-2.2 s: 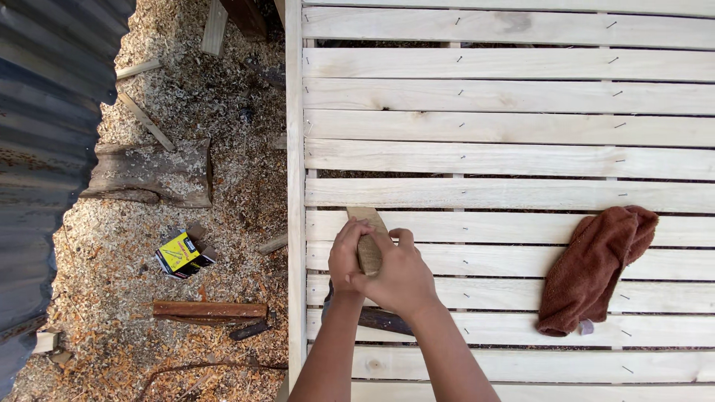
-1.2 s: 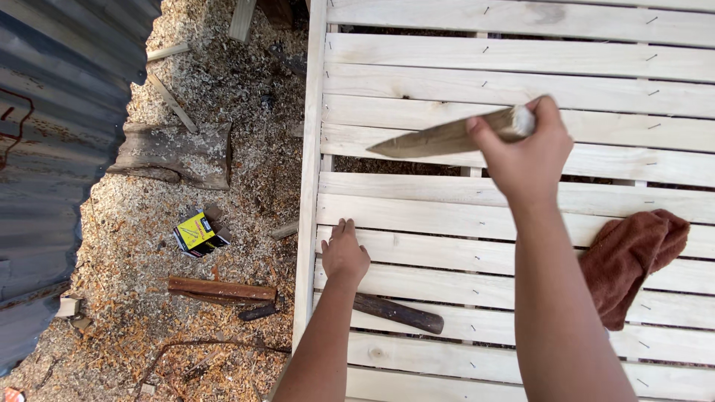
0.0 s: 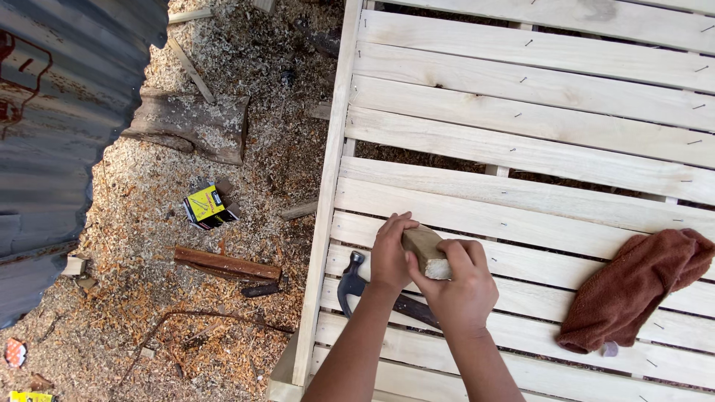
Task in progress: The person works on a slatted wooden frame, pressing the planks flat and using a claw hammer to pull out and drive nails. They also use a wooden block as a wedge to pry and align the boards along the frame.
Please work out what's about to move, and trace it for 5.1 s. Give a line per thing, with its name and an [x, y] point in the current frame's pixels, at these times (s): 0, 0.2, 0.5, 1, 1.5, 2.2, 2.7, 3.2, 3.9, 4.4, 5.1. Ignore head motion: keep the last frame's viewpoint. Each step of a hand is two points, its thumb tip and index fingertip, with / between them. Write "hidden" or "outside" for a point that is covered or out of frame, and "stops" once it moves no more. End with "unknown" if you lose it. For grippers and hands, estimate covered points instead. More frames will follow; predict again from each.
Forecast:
tapered wooden wedge block: [426, 250] [410, 250] [445, 245] [543, 183] [508, 171] [456, 158] [448, 244] [465, 216] [448, 242] [455, 218] [510, 224]
pale wooden slat: [520, 224] [520, 224] [520, 224] [511, 216] [539, 213] [517, 215] [533, 224] [526, 215] stops
left hand: [418, 250]/[414, 226] [398, 215]/[406, 221] [395, 246]/[399, 210] [380, 220]/[371, 183] [373, 208]/[368, 192] [372, 202]/[367, 195] [385, 239]/[367, 211] [402, 247]/[385, 213] [393, 245]/[387, 211] [384, 218]/[391, 185] [386, 211]/[392, 189]
right hand: [410, 253]/[439, 251] [392, 258]/[422, 249] [444, 241]/[477, 239] [522, 230]/[553, 217] [557, 156]/[575, 167] [452, 133]/[483, 114] [436, 258]/[467, 250] [463, 216]/[487, 214] [437, 258]/[464, 250] [449, 223]/[473, 218] [531, 228]/[550, 237]

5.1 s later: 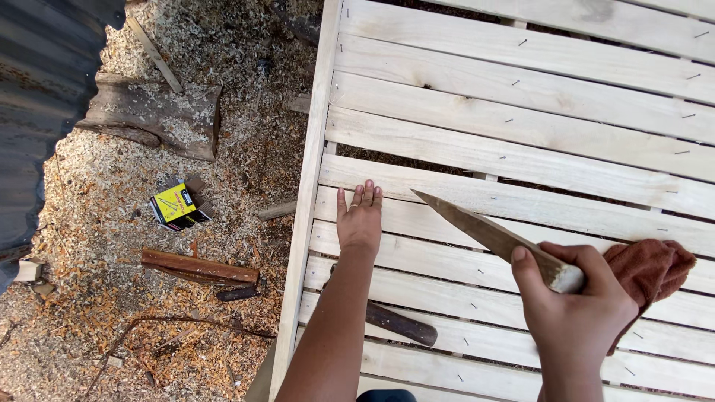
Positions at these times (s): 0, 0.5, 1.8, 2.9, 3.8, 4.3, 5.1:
tapered wooden wedge block: [500, 240] [471, 286] [442, 261] [450, 265] stops
claw hammer: [379, 316] [379, 316] [379, 316] [376, 311] [399, 261] [358, 218] [377, 211]
pale wooden slat: [514, 202] [515, 205] [504, 185] stops
left hand: [369, 213]/[376, 189] [365, 208]/[374, 190] [382, 220]/[378, 185] [379, 219]/[377, 180] [371, 212]/[386, 181] [391, 216]/[388, 181] [381, 206]/[383, 188]
right hand: [523, 246]/[542, 255] [483, 298]/[508, 292] [439, 264]/[467, 270] [378, 335]/[391, 300] [391, 297]/[405, 283] [367, 250]/[383, 247] [379, 245]/[393, 245]

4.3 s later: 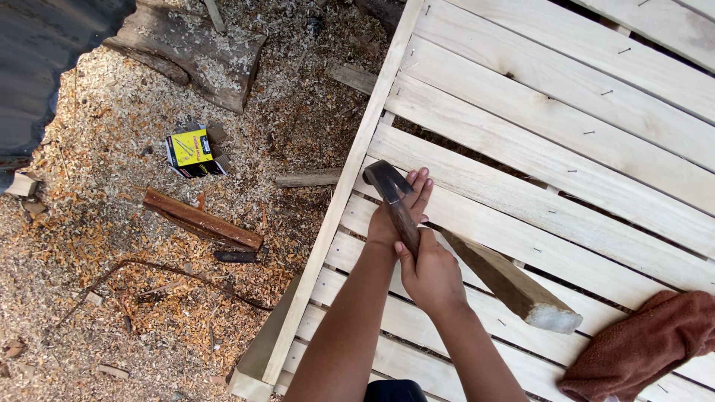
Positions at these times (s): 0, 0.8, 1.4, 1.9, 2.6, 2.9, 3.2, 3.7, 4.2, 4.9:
claw hammer: [398, 210] [418, 207] [402, 207] [402, 202] [396, 199] [387, 205] [396, 211] [413, 219] [387, 222] [383, 208]
left hand: [423, 215]/[431, 178] [416, 203]/[421, 185] [424, 202]/[433, 176] [426, 194]/[423, 185] [432, 199]/[438, 176] [431, 200]/[435, 179] [430, 190]/[433, 175] [404, 215]/[412, 195] [322, 191]/[303, 171] [326, 196]/[311, 175]
right hand: [401, 246]/[417, 246] [416, 243]/[430, 246] [406, 240]/[421, 234] [409, 239]/[426, 243] [410, 238]/[427, 244] [409, 236]/[427, 236] [411, 238]/[429, 240] [418, 250]/[430, 253] [390, 251]/[408, 249] [401, 247]/[415, 252]

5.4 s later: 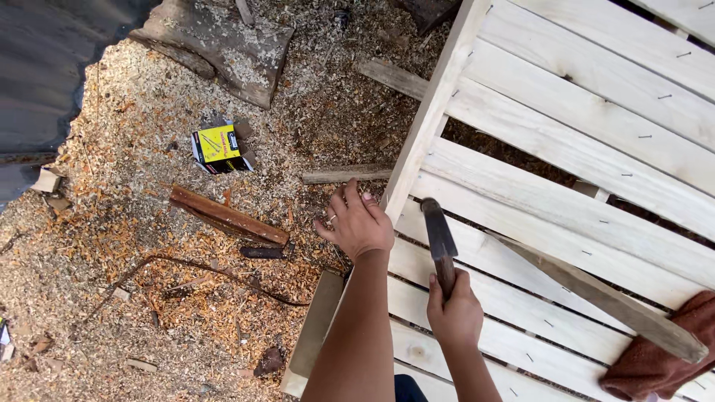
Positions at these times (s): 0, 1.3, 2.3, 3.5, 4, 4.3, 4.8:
tapered wooden wedge block: [603, 298] [628, 300] [615, 319] outside outside outside outside
claw hammer: [441, 248] [501, 290] stops
pale wooden slat: [583, 219] [583, 219] [583, 219] [671, 240] [698, 240] stops
left hand: [366, 198]/[352, 180] [511, 244]/[455, 234] [489, 235]/[479, 235] [448, 214]/[455, 176] [440, 207]/[447, 177] [442, 208]/[450, 179] [447, 226]/[450, 184]
right hand: [433, 278]/[449, 277] [574, 299]/[581, 290] [503, 346]/[519, 298] [529, 257]/[521, 252] [556, 232]/[563, 235] [573, 259]/[576, 254] [527, 220]/[603, 200]

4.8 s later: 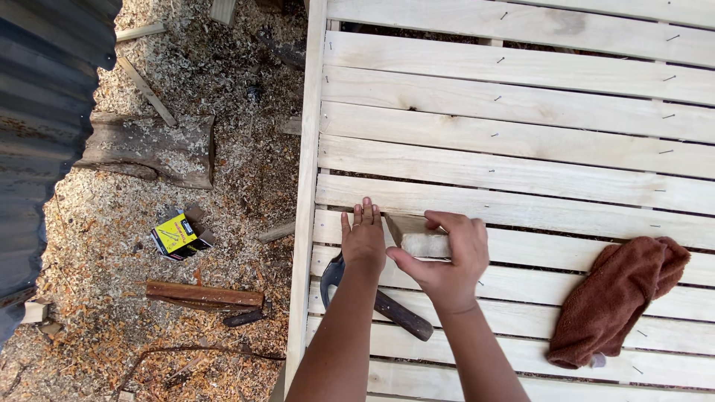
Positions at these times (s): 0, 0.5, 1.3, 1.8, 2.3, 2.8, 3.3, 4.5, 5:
tapered wooden wedge block: [419, 236] [462, 207] [432, 245] [438, 246] [415, 245] [419, 232] [426, 225] [439, 203] [444, 199]
claw hammer: [378, 301] [378, 301] [378, 301] [378, 301] [378, 301] [378, 301] [351, 255] [342, 210] [338, 214]
left hand: [381, 245]/[374, 206] [362, 233]/[370, 204] [364, 241]/[371, 207] [366, 236]/[370, 205] [367, 240]/[370, 200] [392, 231]/[392, 201] [400, 224]/[388, 193] [410, 204]/[409, 197] [414, 205]/[414, 196]
right hand: [378, 239]/[425, 206] [476, 191]/[492, 194] [406, 241]/[439, 233] [411, 247]/[446, 237] [374, 247]/[411, 231] [428, 262]/[440, 250] [373, 297]/[380, 280] [357, 234]/[366, 233] [363, 223]/[372, 227]

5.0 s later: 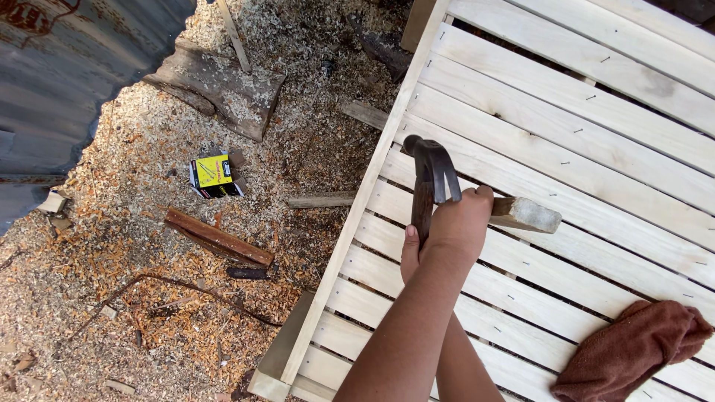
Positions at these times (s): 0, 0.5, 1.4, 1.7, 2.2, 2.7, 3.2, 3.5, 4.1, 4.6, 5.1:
tapered wooden wedge block: [517, 213] [523, 218] [417, 236] [419, 316] stops
claw hammer: [426, 193] [411, 198] [478, 299] [472, 319] [464, 319] outside outside outside [459, 340] [429, 380] [332, 375]
left hand: [472, 216]/[474, 208] [477, 217]/[477, 207] [407, 211]/[379, 187] [377, 241]/[367, 210] [350, 266]/[333, 228] [281, 309]/[295, 260] [236, 281]/[254, 225] [210, 215]/[230, 164] [389, 143]/[423, 114] [486, 172]/[526, 174] [493, 151]/[533, 159]
right hand: [419, 217]/[422, 225] [403, 222]/[412, 234] [446, 317]/[448, 325] [438, 323]/[443, 320] [436, 305]/[434, 316] [344, 375]/[349, 374] outside outside/[366, 399] [415, 292]/[407, 292] [394, 325]/[388, 325] [328, 322]/[325, 315]

